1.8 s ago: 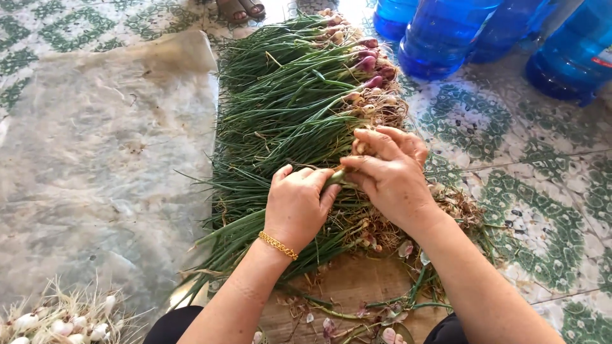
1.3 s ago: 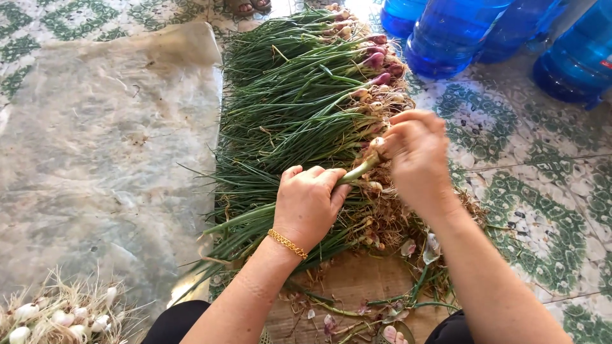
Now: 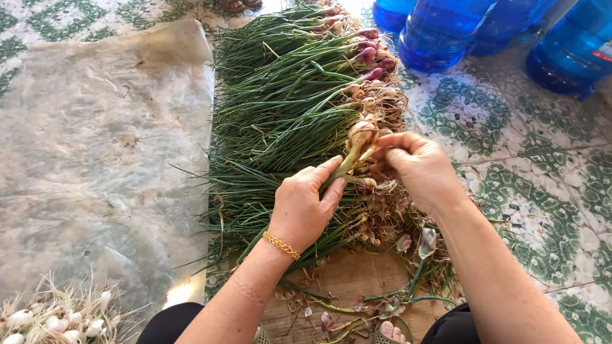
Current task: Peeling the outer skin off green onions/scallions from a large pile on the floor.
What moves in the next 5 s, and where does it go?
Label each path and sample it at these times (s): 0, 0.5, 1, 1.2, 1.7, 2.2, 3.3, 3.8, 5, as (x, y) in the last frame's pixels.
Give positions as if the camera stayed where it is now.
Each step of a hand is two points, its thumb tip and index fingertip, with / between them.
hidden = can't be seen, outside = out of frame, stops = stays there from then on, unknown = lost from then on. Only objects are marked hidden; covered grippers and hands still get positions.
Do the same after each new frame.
green onion with white bulb: (344, 166) (348, 162) (347, 167) (344, 169) (340, 166) (331, 164) (345, 172) (347, 176) (340, 165)
left hand: (340, 181)/(341, 158) (341, 184)/(346, 159) (344, 179)/(346, 157) (357, 191)/(346, 159) (339, 180)/(340, 162) (335, 175)/(340, 163) (351, 185)/(344, 159) (354, 189)/(344, 160) (338, 175)/(337, 159)
right hand: (386, 155)/(375, 144) (355, 157)/(354, 162) (366, 161)/(365, 160) (366, 159)/(367, 157) (414, 143)/(408, 139) (432, 129)/(445, 117) (368, 158)/(371, 157) (369, 160)/(372, 165) (338, 160)/(336, 158)

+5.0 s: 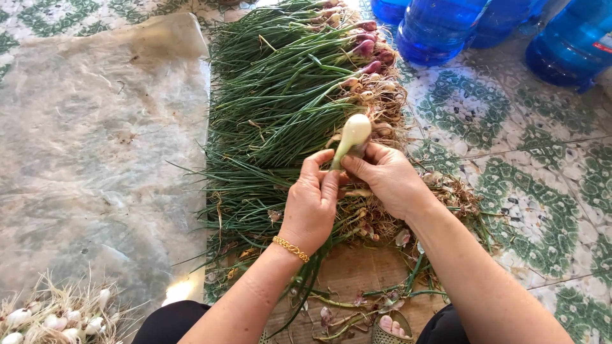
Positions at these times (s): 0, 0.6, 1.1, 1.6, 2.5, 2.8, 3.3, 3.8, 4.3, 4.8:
green onion with white bulb: (338, 161) (335, 158) (335, 156) (324, 153) (349, 178) (349, 173) (339, 166) (291, 134) (350, 193) (292, 145)
left hand: (335, 171)/(335, 155) (332, 167)/(339, 155) (328, 160)/(330, 148) (322, 154)/(337, 154) (347, 184)/(347, 158) (347, 179)/(346, 154) (335, 172)/(346, 149) (299, 134)/(303, 123) (347, 206)/(361, 196) (298, 146)/(299, 136)
right hand: (335, 155)/(334, 154) (352, 154)/(347, 154) (413, 139)/(407, 145) (443, 188)/(458, 195) (378, 158)/(366, 150) (372, 157)/(369, 146) (478, 107)/(474, 100) (441, 126)/(443, 142) (384, 171)/(363, 161) (449, 179)/(453, 163)

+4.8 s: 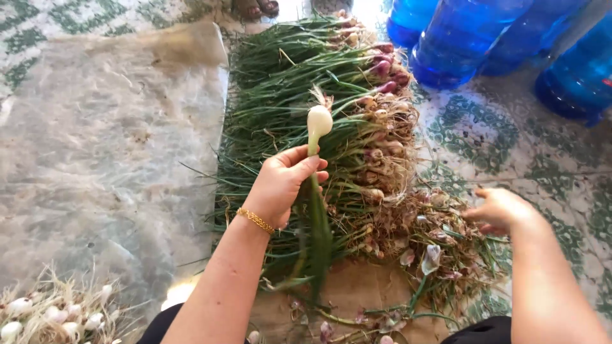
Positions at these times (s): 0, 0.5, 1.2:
green onion with white bulb: (313, 155) (326, 159) (303, 143)
left hand: (319, 156)/(319, 147) (327, 154)/(332, 151) (301, 135)/(296, 135)
right hand: (463, 200)/(467, 184) (340, 195)/(333, 182) (360, 188)/(365, 174)

